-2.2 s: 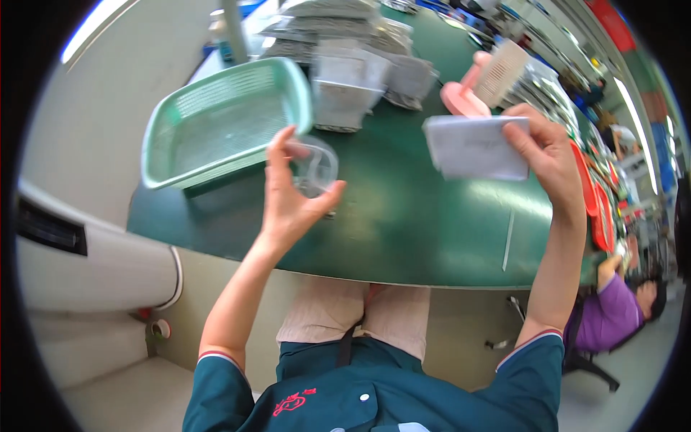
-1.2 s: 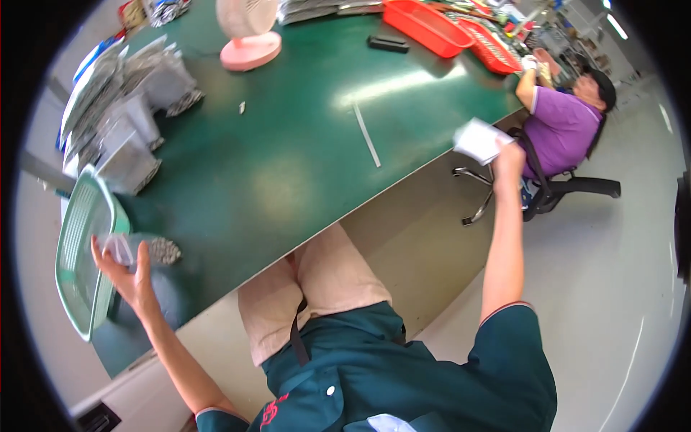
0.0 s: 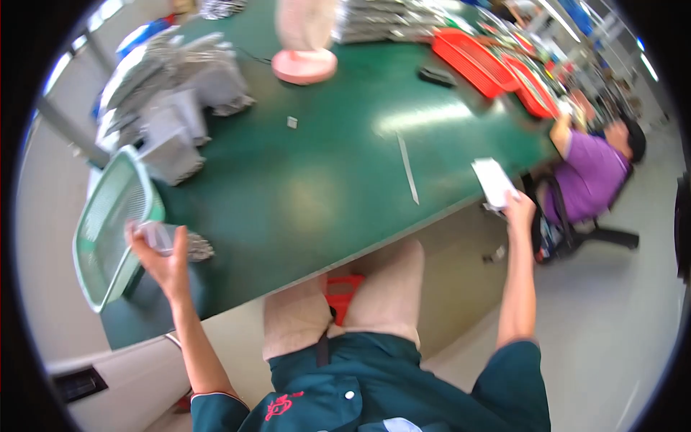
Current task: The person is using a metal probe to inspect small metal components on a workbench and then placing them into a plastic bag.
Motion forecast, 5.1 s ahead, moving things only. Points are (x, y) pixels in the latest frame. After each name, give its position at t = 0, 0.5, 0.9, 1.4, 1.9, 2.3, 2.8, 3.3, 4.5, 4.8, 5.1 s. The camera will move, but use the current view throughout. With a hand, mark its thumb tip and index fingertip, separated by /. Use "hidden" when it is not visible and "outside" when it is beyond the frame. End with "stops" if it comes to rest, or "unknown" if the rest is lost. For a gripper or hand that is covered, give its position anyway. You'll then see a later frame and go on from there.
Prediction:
small clear zip bag of metal parts: (175, 242) (191, 218) (189, 217) (189, 224) (183, 222) (181, 221) (174, 232) (167, 237) (169, 261) (202, 273) (202, 277)
folded white paper slip: (494, 183) (233, 195) (209, 186) (166, 194) (156, 203) (149, 212) (162, 224) (168, 232) (171, 267) (204, 275) (203, 280)
left hand: (179, 227)/(132, 219) (217, 221)/(156, 198) (217, 224)/(150, 197) (216, 227)/(138, 198) (204, 228)/(127, 204) (208, 227)/(124, 204) (148, 223)/(161, 213) (137, 225)/(152, 213) (127, 260)/(152, 247) (169, 263)/(174, 255) (180, 276)/(181, 274)
right hand: (519, 186)/(515, 188) (233, 156)/(242, 147) (181, 162)/(196, 154) (140, 178)/(155, 171) (128, 195)/(132, 183) (130, 201)/(136, 190) (142, 212)/(159, 196) (151, 220)/(157, 208) (181, 247)/(173, 225) (203, 252)/(201, 249) (206, 265)/(208, 263)

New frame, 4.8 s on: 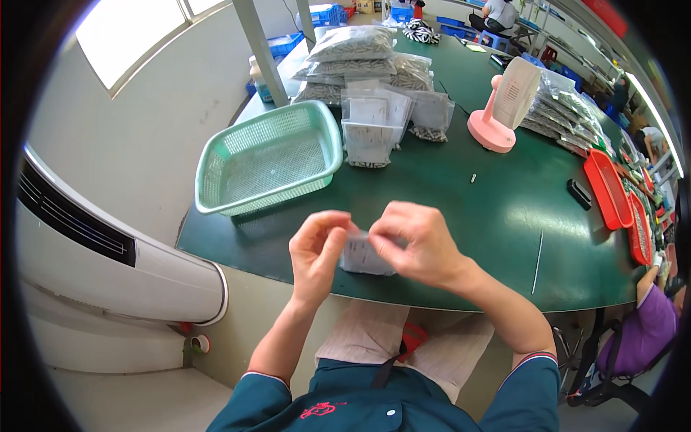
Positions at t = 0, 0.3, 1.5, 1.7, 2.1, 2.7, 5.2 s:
small clear zip bag of metal parts: (365, 254) (358, 258) (360, 268) (368, 267) (377, 250) (376, 254) (363, 151)
folded white paper slip: (365, 257) (357, 261) (359, 269) (368, 269) (376, 254) (376, 258) (362, 149)
left hand: (338, 227)/(346, 224) (336, 244)/(338, 242) (351, 260)/(346, 262) (352, 252)/(347, 255) (356, 234)/(353, 236) (368, 241)/(364, 239) (103, 328)/(120, 318)
right hand: (376, 238)/(377, 235) (373, 250)/(378, 250) (384, 267)/(395, 259) (392, 263)/(405, 257) (413, 239)/(423, 234) (402, 240)/(409, 237) unknown

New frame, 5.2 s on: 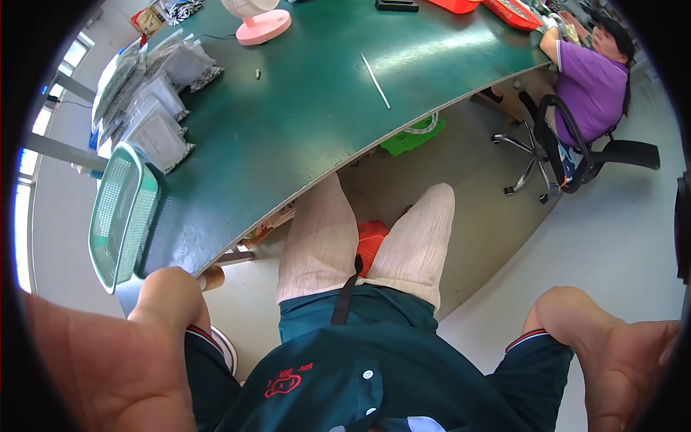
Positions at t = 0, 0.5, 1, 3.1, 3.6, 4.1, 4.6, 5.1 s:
red plastic stool: (370, 242) (370, 242) (370, 242) (370, 242) (370, 242) (370, 242) (371, 245) (365, 268)
left hand: (85, 410)/(80, 392) (79, 343)/(86, 305) (190, 135)/(185, 125) unknown

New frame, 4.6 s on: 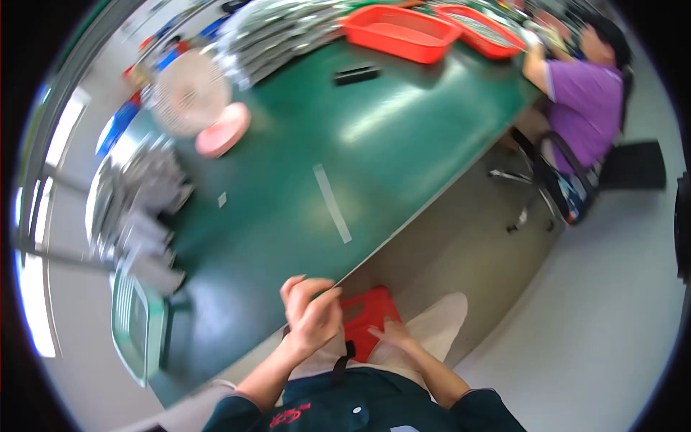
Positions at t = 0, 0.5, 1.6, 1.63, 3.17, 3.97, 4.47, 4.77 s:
thin metal probe: (333, 203) (333, 203) (333, 203) (333, 203) (514, 91) hidden hidden hidden
red plastic stool: (369, 320) (361, 345) (416, 299) stops
left hand: (327, 299)/(333, 290) (316, 299)/(320, 281) (340, 300)/(336, 281) (343, 300)/(339, 281) (350, 298)/(342, 280) (354, 295)/(345, 279) (342, 286)/(333, 271) (241, 219)/(232, 198)
right hand: (365, 331)/(381, 322) (383, 330)/(382, 341) (358, 222)/(367, 223) (351, 222)/(361, 221) (523, 107)/(525, 107) (510, 98)/(510, 101) (282, 155)/(281, 154) (231, 162)/(222, 152)

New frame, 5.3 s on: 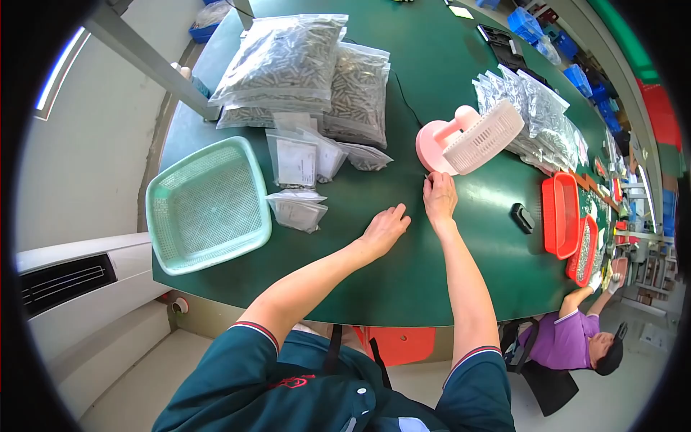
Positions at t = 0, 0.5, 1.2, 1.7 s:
small metal component: hidden hidden (315, 312) (272, 285)
small metal component: (428, 176) (410, 233) hidden hidden
left hand: (395, 231)/(398, 225) (386, 246)/(385, 247) (308, 306)/(311, 307) (268, 281)/(277, 281)
right hand: (425, 181)/(428, 179) (414, 231)/(411, 227) (355, 235)/(358, 232) (363, 149)/(370, 141)

